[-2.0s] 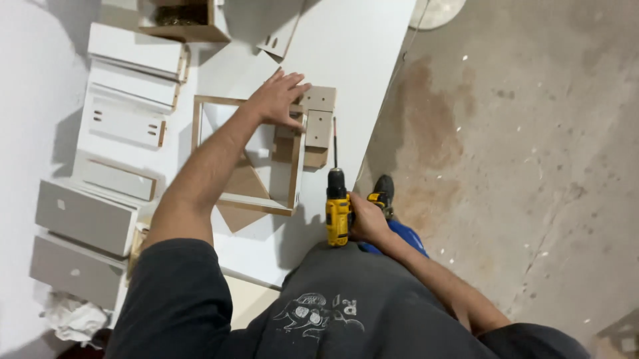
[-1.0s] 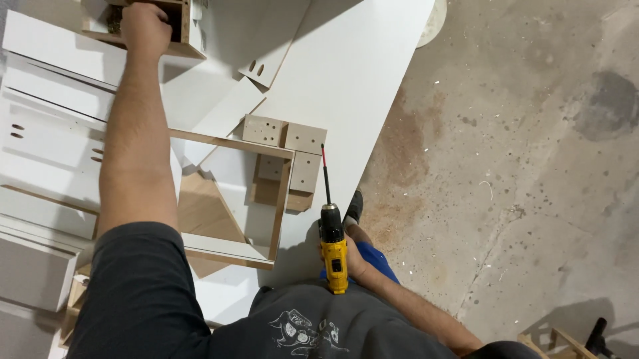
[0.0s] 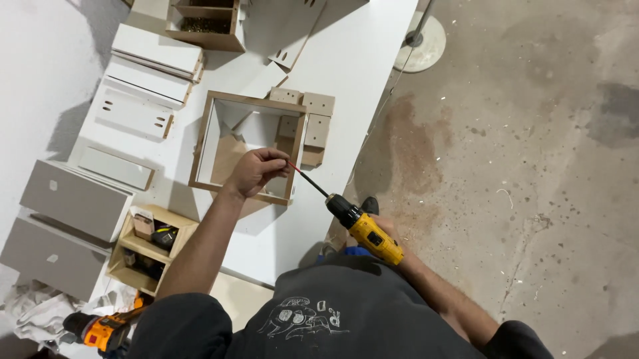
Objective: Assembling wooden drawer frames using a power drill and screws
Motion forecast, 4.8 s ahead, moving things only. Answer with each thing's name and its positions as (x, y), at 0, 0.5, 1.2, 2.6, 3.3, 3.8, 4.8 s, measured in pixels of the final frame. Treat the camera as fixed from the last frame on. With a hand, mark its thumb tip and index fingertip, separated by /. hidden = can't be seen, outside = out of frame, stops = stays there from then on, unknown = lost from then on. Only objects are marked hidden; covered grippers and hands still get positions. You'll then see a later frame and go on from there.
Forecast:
yellow cordless drill: (367, 231) (373, 255) (340, 231) (318, 209) (316, 205) (314, 200) (311, 197)
small screw: (286, 161) (290, 189) (316, 146) (311, 125) hidden hidden hidden
left hand: (283, 163)/(286, 157) (287, 189)/(292, 183) (317, 140)/(315, 139) (309, 117)/(301, 126) (298, 125)/(315, 100) (294, 130)/(303, 107) (300, 126)/(304, 105)
right hand: (356, 239)/(357, 231) (368, 249)/(363, 233) (354, 224)/(348, 218) (336, 208)/(331, 201) (334, 204)/(328, 193) (332, 197)/(327, 189) (329, 195)/(327, 196)

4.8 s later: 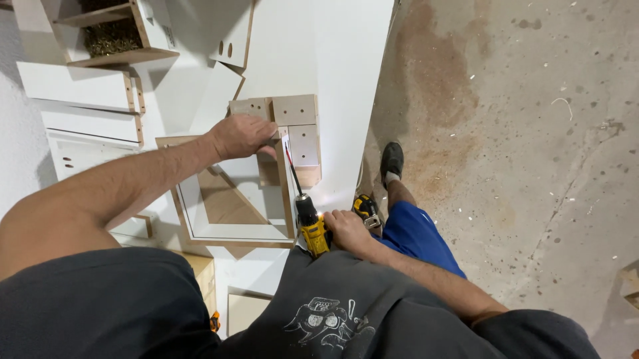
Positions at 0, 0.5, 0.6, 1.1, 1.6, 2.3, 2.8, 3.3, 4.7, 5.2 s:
yellow cordless drill: (313, 229) (313, 229) (313, 229) (313, 228) (312, 227) (329, 240) (373, 157) (310, 15) outside outside
wooden drawer frame: (230, 189) (230, 188) (230, 189) (231, 188) (231, 189) (233, 188) (227, 204) (241, 178) (227, 186) (220, 201)
left hand: (275, 159)/(273, 128) (279, 160)/(272, 131) (278, 160)/(272, 131) (278, 159)/(272, 131) (277, 159)/(274, 130) (273, 156)/(272, 125) (278, 174)/(251, 144) (306, 166)/(290, 160) (294, 156)/(283, 157) (286, 165)/(276, 168)
right hand: (331, 221)/(330, 223) (331, 220)/(331, 222) (330, 220)/(330, 222) (330, 220)/(330, 221) (329, 219)/(329, 220) (346, 229)/(338, 223) (387, 143)/(371, 144) (294, 48)/(294, 36) (282, 149)/(284, 141) (278, 154)/(282, 147)

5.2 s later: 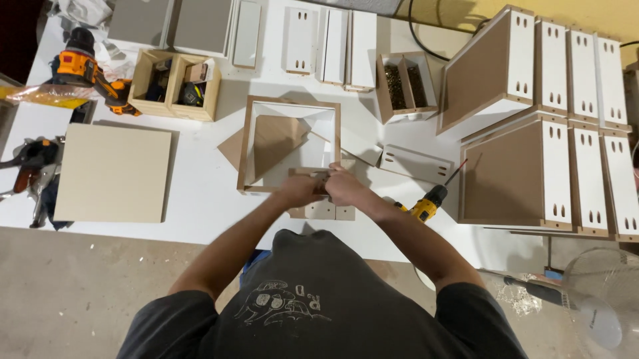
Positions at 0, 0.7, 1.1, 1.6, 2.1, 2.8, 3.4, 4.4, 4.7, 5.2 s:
wooden drawer frame: (291, 146) (293, 144) (294, 143) (296, 141) (296, 142) (299, 142) (313, 138) (310, 152) stops
wooden corner jig with blocks: (323, 197) (323, 197) (323, 197) (319, 198) (285, 215) (272, 209) stops
thin brown board: (264, 143) (264, 143) (264, 143) (264, 143) (264, 143) (263, 143) (272, 135) (275, 130) stops
left hand: (326, 201)/(319, 191) (244, 174)/(246, 176) (253, 201)/(257, 203) (326, 211)/(336, 204) (273, 228)/(279, 218) (243, 169)/(222, 147) (250, 158)/(237, 136) (272, 184)/(269, 190) (295, 193)/(286, 178) (320, 208)/(316, 206)
right hand: (331, 194)/(336, 197) (328, 195)/(326, 186) (328, 194)/(325, 187) (332, 195)/(329, 184) (335, 194)/(333, 185) (338, 192)/(334, 181) (346, 191)/(346, 185) (352, 200)/(351, 194) (352, 202)/(352, 196) (362, 143)/(370, 130)

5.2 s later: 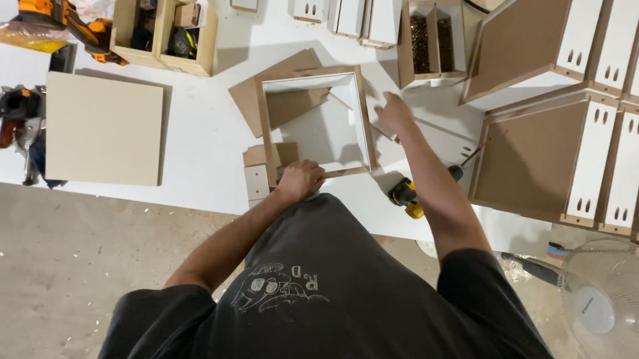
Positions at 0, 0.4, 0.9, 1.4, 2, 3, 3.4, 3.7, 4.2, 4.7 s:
yellow cordless drill: (417, 197) (417, 197) (417, 197) (417, 197) (417, 197) (417, 197) (417, 197) (417, 197) (417, 197) (431, 194)
wooden corner jig with blocks: (272, 176) (272, 176) (272, 176) (275, 182) (277, 167) (279, 165) (279, 165) (276, 164) (278, 168) (263, 169)
white scrap board: (365, 110) (357, 127) stops
left hand: (323, 179)/(320, 177) (326, 185)/(319, 183) (324, 184)/(319, 183) (275, 224)/(255, 186) (267, 210)/(253, 170) (269, 182)/(268, 159) (274, 182)/(269, 158) (280, 197)/(270, 160) (273, 196)/(271, 170) (380, 106)/(375, 105)
right hand: (374, 109)/(384, 94) (373, 140)/(373, 143) (348, 138)/(368, 131) (355, 143)/(370, 129) (356, 139)/(367, 127) (355, 134)/(366, 124) (303, 185)/(305, 164) (300, 180)/(303, 171) (336, 163)/(339, 146) (396, 203)/(436, 187)

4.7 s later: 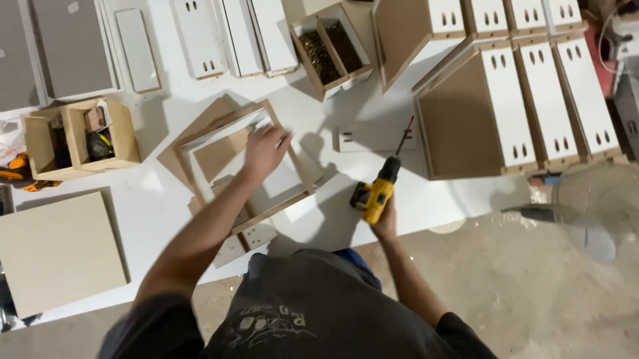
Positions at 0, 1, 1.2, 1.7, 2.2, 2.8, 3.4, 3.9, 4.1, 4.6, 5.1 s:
yellow cordless drill: (379, 194) (386, 201) (384, 203) (386, 202) (388, 200) (394, 200) (373, 207) (404, 207) (385, 228) (340, 287) (359, 271)
small screw: hidden hidden hidden hidden hidden hidden hidden (300, 185) (272, 214) (231, 261) (257, 233)
left hand: (294, 135)/(288, 137) (319, 63)/(318, 68) (318, 64)/(317, 67) (314, 64)/(314, 66) (319, 65)/(319, 66) (328, 54)/(328, 56) (311, 159)/(310, 161) (301, 186)/(300, 183) (275, 222)/(274, 216) (226, 281)/(225, 273) (255, 251)/(253, 242)
right hand: (356, 212)/(386, 183) (370, 200)/(369, 184) (372, 203)/(376, 187) (373, 201)/(375, 186) (378, 214)/(375, 187) (387, 215)/(378, 192) (365, 229)/(369, 196) (380, 218)/(393, 225) (359, 239)/(375, 246) (319, 288)/(335, 297) (337, 269)/(354, 279)

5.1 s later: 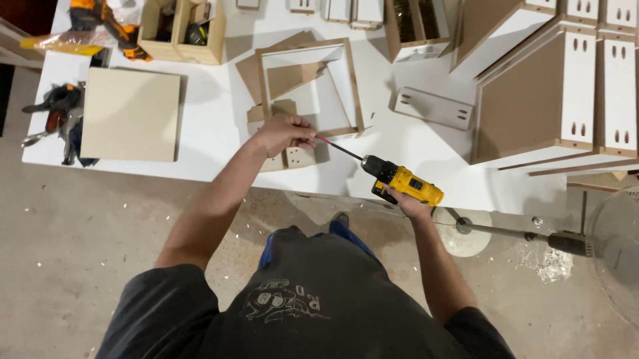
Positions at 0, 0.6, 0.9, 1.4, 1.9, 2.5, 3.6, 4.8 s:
yellow cordless drill: (403, 182) (410, 156) (413, 157) (413, 152) (413, 152) (413, 152) (419, 169) (372, 146)
wooden drawer frame: (310, 93) (308, 91) (311, 91) (314, 93) (312, 94) (313, 97) (310, 109) (310, 122)
small screw: (313, 135) (361, 87) (361, 84) (361, 81) (361, 81) (361, 81) hidden hidden
left hand: (315, 135)/(313, 131) (288, 123)/(283, 119) (282, 131)/(276, 129) (267, 90)/(252, 78) (285, 92)/(288, 79) (302, 138)/(281, 135) stops
right hand: (380, 178)/(393, 194) (400, 156)/(404, 159) (397, 160)/(404, 156) (272, 172)/(282, 154) (269, 166)/(283, 153) (271, 164)/(282, 152) (416, 172)/(409, 163) (356, 161)/(356, 164)

